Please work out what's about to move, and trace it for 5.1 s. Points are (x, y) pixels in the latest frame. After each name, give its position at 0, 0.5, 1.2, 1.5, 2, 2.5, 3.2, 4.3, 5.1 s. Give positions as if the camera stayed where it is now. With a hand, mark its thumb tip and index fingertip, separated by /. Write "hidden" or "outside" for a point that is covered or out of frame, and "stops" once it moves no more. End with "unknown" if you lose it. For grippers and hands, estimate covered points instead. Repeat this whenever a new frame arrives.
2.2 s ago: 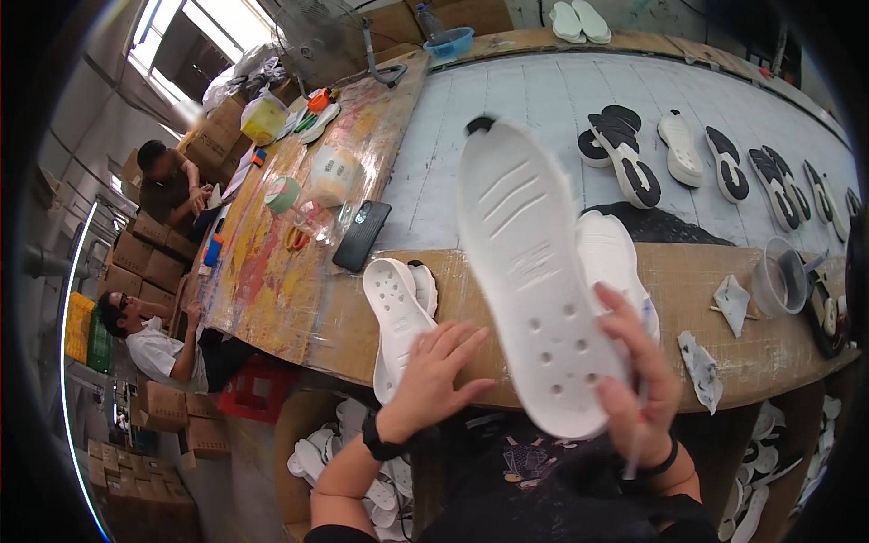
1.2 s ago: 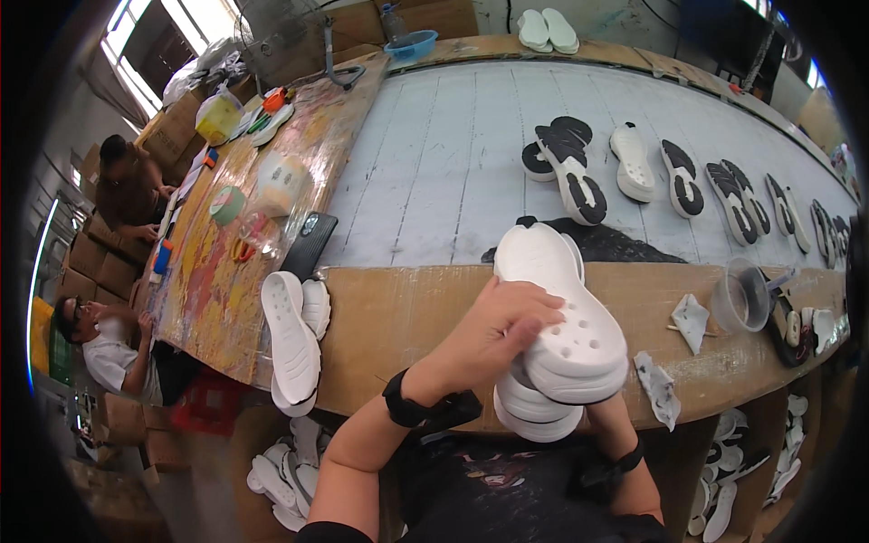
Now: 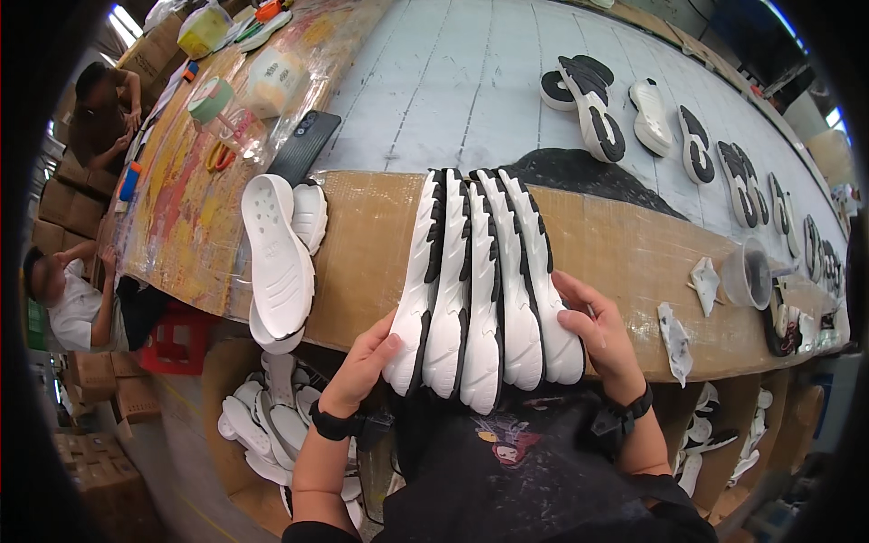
white shoe sole with black tread: (417, 282) (421, 287) (433, 288) (436, 214) (463, 313) (446, 314) (434, 307) (452, 296) (260, 465)
stack of white and black shoe soles: (496, 285) (506, 292) (525, 299) (573, 226) (576, 331) (546, 312) (553, 307) (587, 271) (227, 446)
thin blue-tipped pen: hidden hidden hidden hidden (665, 314) (644, 341) (620, 367) hidden (325, 458)
left hand: (399, 337)/(410, 304) (395, 333)/(411, 307) (418, 328)/(435, 304) (420, 311)/(436, 266) (450, 324)/(469, 280) (459, 377)/(460, 343) (476, 366)/(430, 292) (550, 397)/(541, 345) (270, 462)/(276, 444)
right hand: (559, 315)/(554, 275) (584, 290)/(563, 282) (575, 281)/(557, 270) (633, 250)/(616, 213) (646, 266)/(619, 241) (591, 288)/(592, 259) (589, 335)/(590, 290) (590, 338)/(600, 287) (328, 478)/(287, 453)

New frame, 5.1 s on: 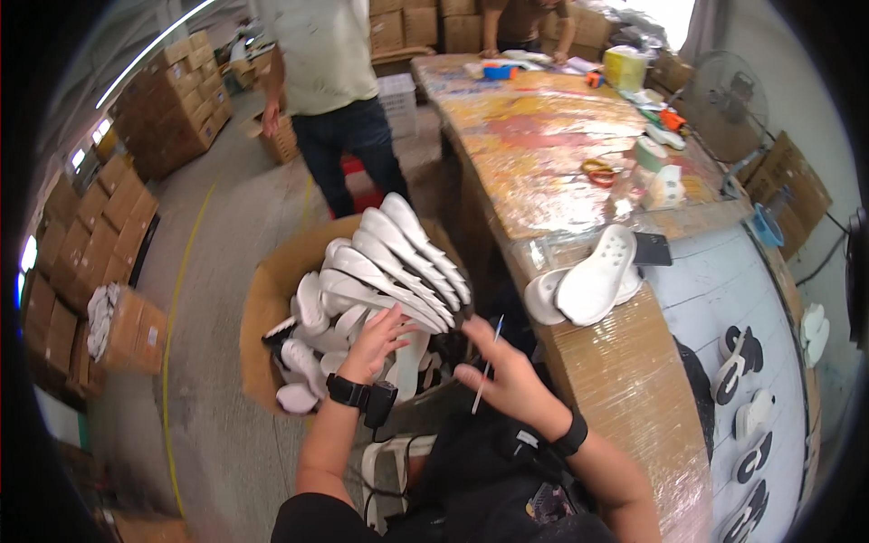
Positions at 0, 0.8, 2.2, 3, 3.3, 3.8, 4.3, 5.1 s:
small pile of white shoe soles: (595, 276) (595, 276) (595, 276) (595, 276) (599, 279) (599, 303) (581, 314) (583, 260)
white shoe sole with black tread: (732, 367) (732, 367) (732, 367) (732, 367) (732, 367) (732, 367) (732, 367) (731, 340)
thin blue-tipped pen: (487, 364) hidden (663, 444) (665, 450) (662, 450) (663, 457) (664, 460) (662, 470)
left hand: (396, 307)/(406, 308) (664, 401)/(666, 400) (670, 422)/(673, 417) (661, 406)/(668, 397) (583, 319)/(583, 257) (545, 338)/(573, 271) (562, 322)/(549, 296) (697, 365)/(689, 337)
right hand: (461, 372)/(471, 328) (690, 420)/(687, 414) (670, 425)/(672, 417) (673, 428)/(672, 422) (670, 428)/(672, 421) (672, 436)/(673, 428) (673, 439)/(675, 432) (671, 448)/(673, 439)

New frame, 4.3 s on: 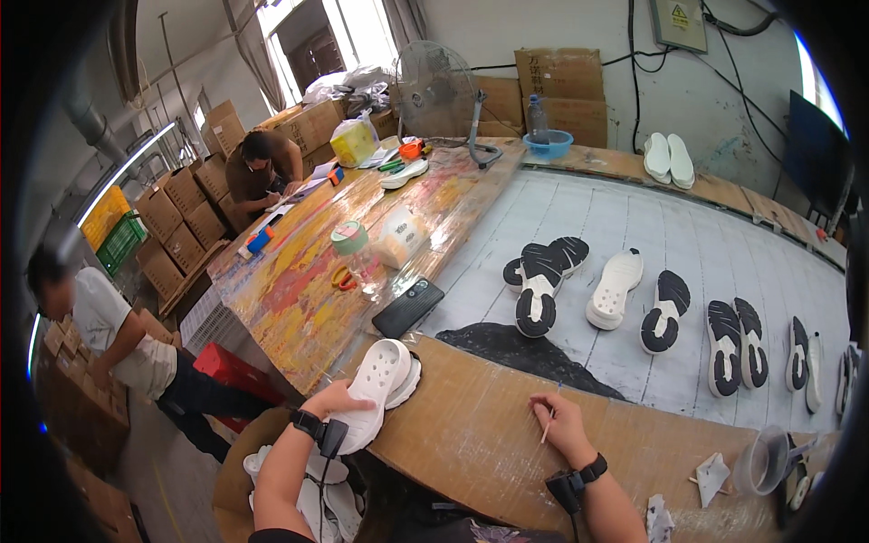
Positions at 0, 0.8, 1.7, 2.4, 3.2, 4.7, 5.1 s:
small pile of white shoe soles: (372, 394) (333, 373) stops
white shoe sole with black tread: (538, 289) (531, 286) (555, 430) (562, 424) (605, 482) outside outside
white shoe sole with black tread: (553, 261) (553, 261) (553, 261) (553, 261) (541, 260) (616, 400) (563, 453)
thin blue-tipped pen: (547, 425) (550, 434) (599, 486) (591, 503) (669, 483) (684, 508) (679, 520)
left hand: (373, 406)/(363, 392) (519, 331)/(500, 317) (526, 335)/(537, 335) (546, 434)/(566, 428) (523, 293)/(512, 257) (644, 463)/(643, 429) (608, 463)/(618, 461)
right hand: (537, 406)/(536, 399) (539, 415)/(535, 406) (578, 486)/(590, 454) (545, 516)/(579, 454) (659, 461)/(655, 453) (657, 510)/(674, 462) (644, 526)/(659, 481)

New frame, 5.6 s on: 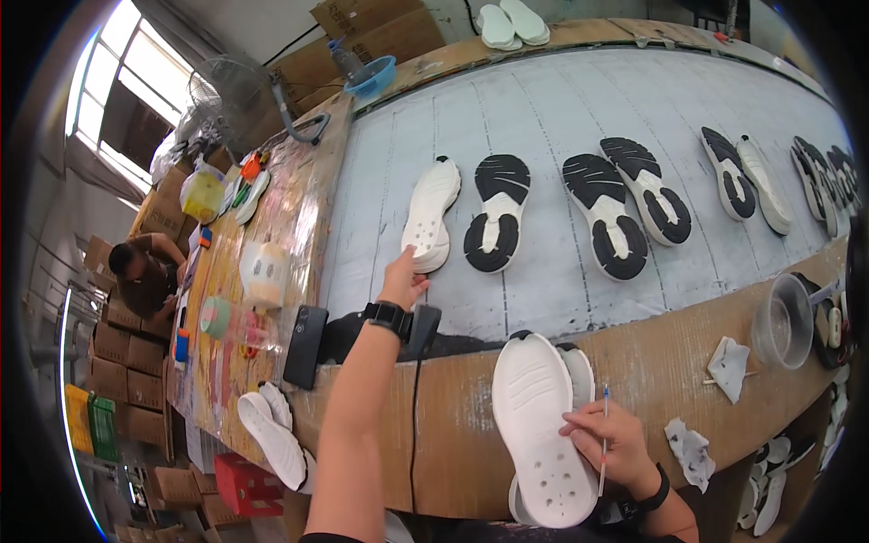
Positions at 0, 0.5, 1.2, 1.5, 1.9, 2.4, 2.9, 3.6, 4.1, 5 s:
white shoe sole with black tread: (430, 214) (488, 280) (540, 408) (558, 354) (506, 396) (556, 423) (557, 429) (557, 429) (557, 429) hidden
white shoe sole with black tread: (497, 212) (497, 212) (497, 212) (497, 212) (497, 212) (497, 212) (467, 234) outside (545, 486) (577, 476)
thin blue-tipped pen: (604, 438) (637, 398) (639, 491) (648, 491) (613, 512) (636, 462) (671, 450) outside (643, 532) (625, 504)
left hand: (413, 244)/(413, 254) (521, 408)/(521, 357) (383, 389)/(447, 322) (515, 491)/(525, 418) (500, 449)/(525, 412) (501, 299)/(482, 260) (435, 279)/(455, 261) outside/(341, 458) (529, 484)/(461, 382) (560, 309)/(539, 263)
right hand: (573, 436)/(567, 420) (574, 448)/(602, 378) (594, 511)/(597, 467) (598, 502)/(612, 420) (562, 516)/(558, 476) (603, 461)/(593, 442) (632, 444)/(627, 412) outside outside/(625, 464) (581, 522)/(576, 509)

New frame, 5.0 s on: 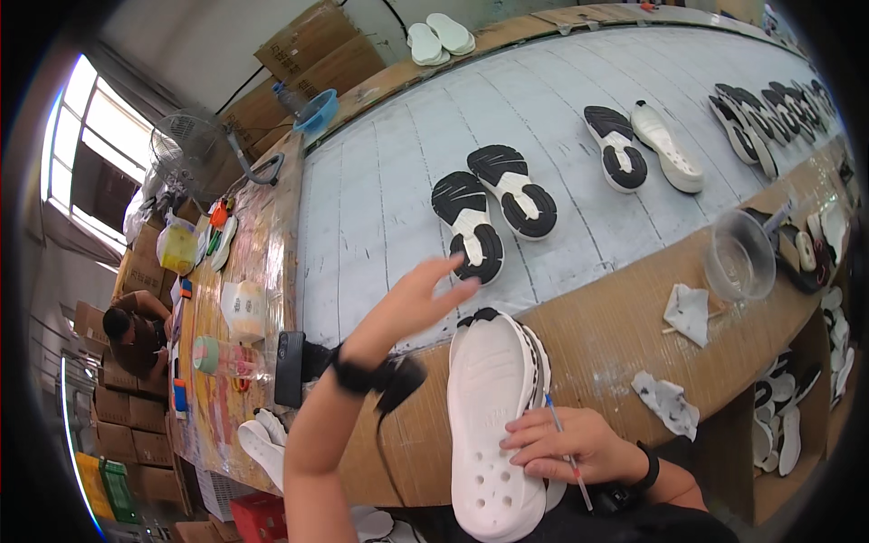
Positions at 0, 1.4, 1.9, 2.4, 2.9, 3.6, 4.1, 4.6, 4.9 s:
white shoe sole with black tread: hidden hidden hidden hidden (470, 438) (487, 442) (503, 431) (511, 389) (513, 386)
white shoe sole with black tread: hidden hidden hidden hidden (441, 451) (461, 452) (475, 444) (493, 411) (495, 412)
white shoe sole with black tread: hidden hidden hidden hidden (431, 434) (490, 415) (512, 382) (498, 382) (502, 388)
white shoe sole with black tread: (494, 421) (497, 470) (497, 470) (431, 469) (394, 465) (419, 470) (429, 471) (454, 446) (457, 450)
white shoe sole with black tread: (467, 225) (508, 343) (430, 424) (498, 432) (368, 476) (400, 480) (416, 480) (445, 468) (449, 472)
thin blue-tipped pen: (568, 452) hidden outside (538, 479) (515, 443) hidden hidden hidden hidden
left hand: (474, 291)/(457, 258) (311, 437)/(383, 325) (394, 415)/(440, 383) (473, 452)/(489, 417) (360, 479)/(390, 471) (391, 488)/(419, 476) (431, 533)/(429, 496) (446, 481)/(460, 476) (444, 484)/(442, 482)
right hand: (528, 472)/(519, 460) (621, 431)/(581, 386) outside/(513, 532) (553, 422)/(563, 374) (483, 452)/(480, 415) (488, 439)/(482, 417) (536, 430)/(508, 398) (568, 400)/(538, 388) (564, 401)/(545, 385)

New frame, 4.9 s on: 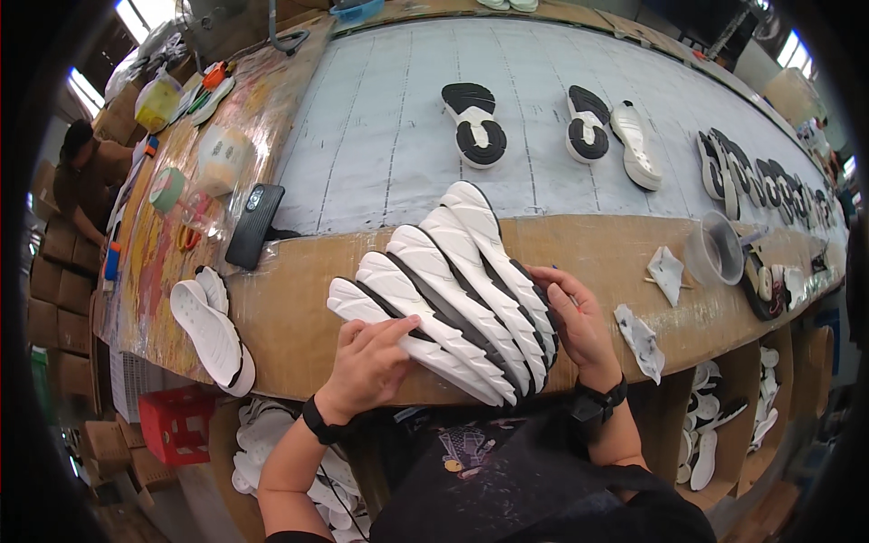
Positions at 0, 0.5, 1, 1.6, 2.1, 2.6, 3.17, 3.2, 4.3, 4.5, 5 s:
white shoe sole with black tread: (502, 265) (505, 263) (505, 261) (528, 208) (574, 207) hidden hidden hidden hidden hidden hidden
white shoe sole with black tread: (481, 285) (485, 285) (484, 288) (477, 250) (539, 238) hidden hidden hidden hidden hidden hidden
white shoe sole with black tread: (455, 299) (455, 301) (456, 304) (419, 262) (485, 267) hidden hidden hidden hidden hidden hidden
white shoe sole with black tread: (432, 319) (429, 329) (429, 330) (382, 296) (431, 311) hidden hidden hidden hidden hidden hidden
white shoe sole with black tread: (417, 343) (408, 353) (403, 354) (339, 323) (386, 329) (309, 493) hidden hidden hidden hidden hidden
white shoe sole with black tread: (474, 125) (474, 125) (474, 125) (474, 125) (474, 125) (474, 125) (474, 125) (474, 125) (487, 279) (499, 263) (449, 261)
thin blue-tipped pen: hidden hidden hidden (555, 317) (468, 380) (385, 430) (544, 294) (546, 293) (577, 338) stops
left hand: (404, 362)/(408, 354) (414, 374)/(432, 335) (403, 370)/(329, 325) (416, 410)/(388, 326) (440, 374)/(432, 339) (295, 494)/(293, 461) (448, 197)/(428, 171) (464, 181)/(432, 151) (433, 167)/(449, 160) (452, 164)/(464, 155) (448, 264)/(474, 260)
right hand: (550, 286)/(531, 272) (547, 288)/(530, 275) (549, 263)/(530, 259) (510, 329)/(525, 253) (506, 319)/(512, 279) (381, 449)/(334, 433) (513, 289)/(505, 269) (516, 289)/(509, 269) (545, 341)/(553, 306) (548, 340)/(535, 314) (532, 376)/(534, 288)

